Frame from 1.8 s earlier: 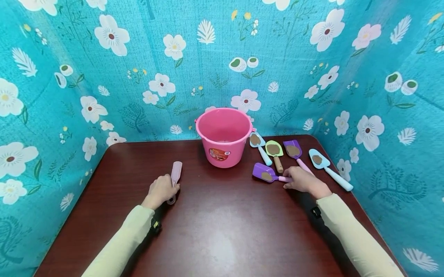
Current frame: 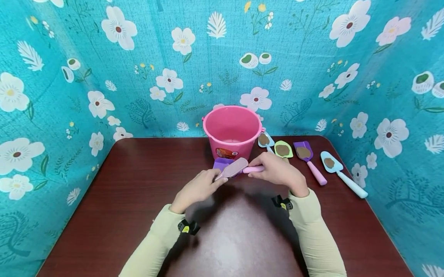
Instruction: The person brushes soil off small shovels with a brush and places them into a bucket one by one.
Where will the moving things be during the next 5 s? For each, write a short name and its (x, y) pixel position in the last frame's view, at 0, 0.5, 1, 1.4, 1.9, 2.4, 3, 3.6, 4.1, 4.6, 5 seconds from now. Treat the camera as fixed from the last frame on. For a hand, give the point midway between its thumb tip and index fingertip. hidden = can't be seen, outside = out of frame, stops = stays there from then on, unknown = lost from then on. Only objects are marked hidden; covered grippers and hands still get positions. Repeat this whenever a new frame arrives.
pink cleaning brush: (228, 172) (225, 172) (225, 171) (210, 167) (235, 170) (224, 170) (225, 168) (224, 170) (208, 166) (229, 173) (222, 169)
purple shovel with pink handle: (241, 169) (244, 169) (246, 169) (252, 166) stops
brown soil patch: hidden hidden (236, 172) (240, 166) (233, 164) (238, 170) stops
left hand: (227, 183) (224, 181) (222, 183) (211, 179) (229, 183) (220, 182) (220, 182) (221, 183) (210, 178) (225, 185) (218, 182)
right hand: (249, 175) (251, 174) (255, 174) (261, 171) stops

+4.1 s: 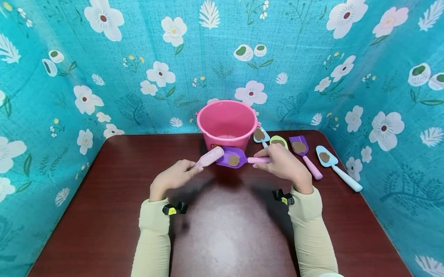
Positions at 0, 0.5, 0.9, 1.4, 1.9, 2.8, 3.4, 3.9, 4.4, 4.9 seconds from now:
pink cleaning brush: (203, 162) (225, 169) (217, 166) (216, 163) (226, 167) (214, 159) (221, 162) (215, 159) (229, 165) (219, 163)
brown soil patch: (234, 161) (234, 162) (234, 163) (232, 163) (231, 161) (229, 158) (221, 153) (222, 187) stops
left hand: (205, 175) (221, 182) (213, 179) (213, 177) (221, 179) (212, 174) (220, 176) (213, 174) (225, 180) (217, 177)

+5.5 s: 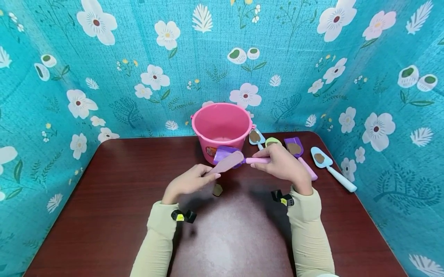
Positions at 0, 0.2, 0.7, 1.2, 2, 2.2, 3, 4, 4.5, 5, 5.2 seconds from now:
pink cleaning brush: (222, 167) (225, 168) (219, 167) (203, 161) (215, 165) (209, 164) (219, 166) (207, 161) (221, 166) (209, 163) (205, 161)
left hand: (218, 182) (222, 183) (216, 181) (202, 176) (212, 179) (205, 178) (214, 180) (205, 176) (217, 181) (208, 177) (204, 175)

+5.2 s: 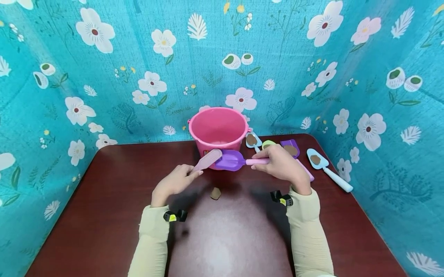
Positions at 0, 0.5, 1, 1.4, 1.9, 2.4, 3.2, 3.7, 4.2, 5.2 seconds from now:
pink cleaning brush: (202, 165) (211, 166) (212, 167) (202, 165) (204, 165) (216, 170) (200, 164) (216, 169) (202, 165) (212, 168)
left hand: (202, 178) (207, 181) (209, 181) (201, 179) (203, 180) (212, 184) (200, 178) (211, 183) (201, 179) (209, 182)

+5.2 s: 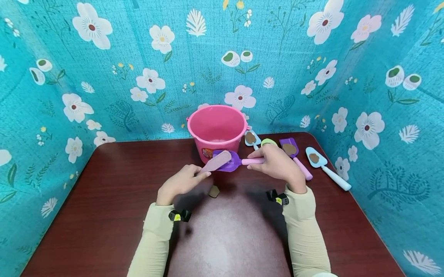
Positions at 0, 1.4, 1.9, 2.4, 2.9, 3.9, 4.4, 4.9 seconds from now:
pink cleaning brush: (211, 166) (200, 161) (198, 159) (207, 157) (214, 158) (199, 157) (215, 159) (211, 160)
purple shovel with pink handle: (241, 162) (238, 166) (232, 163) (234, 157) (237, 156) (239, 157) stops
left hand: (208, 180) (198, 176) (197, 174) (206, 174) (212, 174) (199, 172) (211, 175) (209, 175)

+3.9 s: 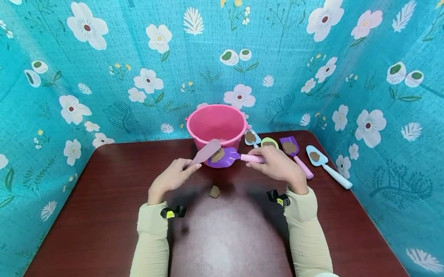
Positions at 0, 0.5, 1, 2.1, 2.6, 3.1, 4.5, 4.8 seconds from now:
pink cleaning brush: (199, 158) (215, 160) (211, 161) (211, 159) (212, 160) (205, 159) (208, 160) (204, 159)
left hand: (199, 173) (211, 176) (209, 176) (209, 175) (211, 175) (204, 174) (207, 176) (203, 174)

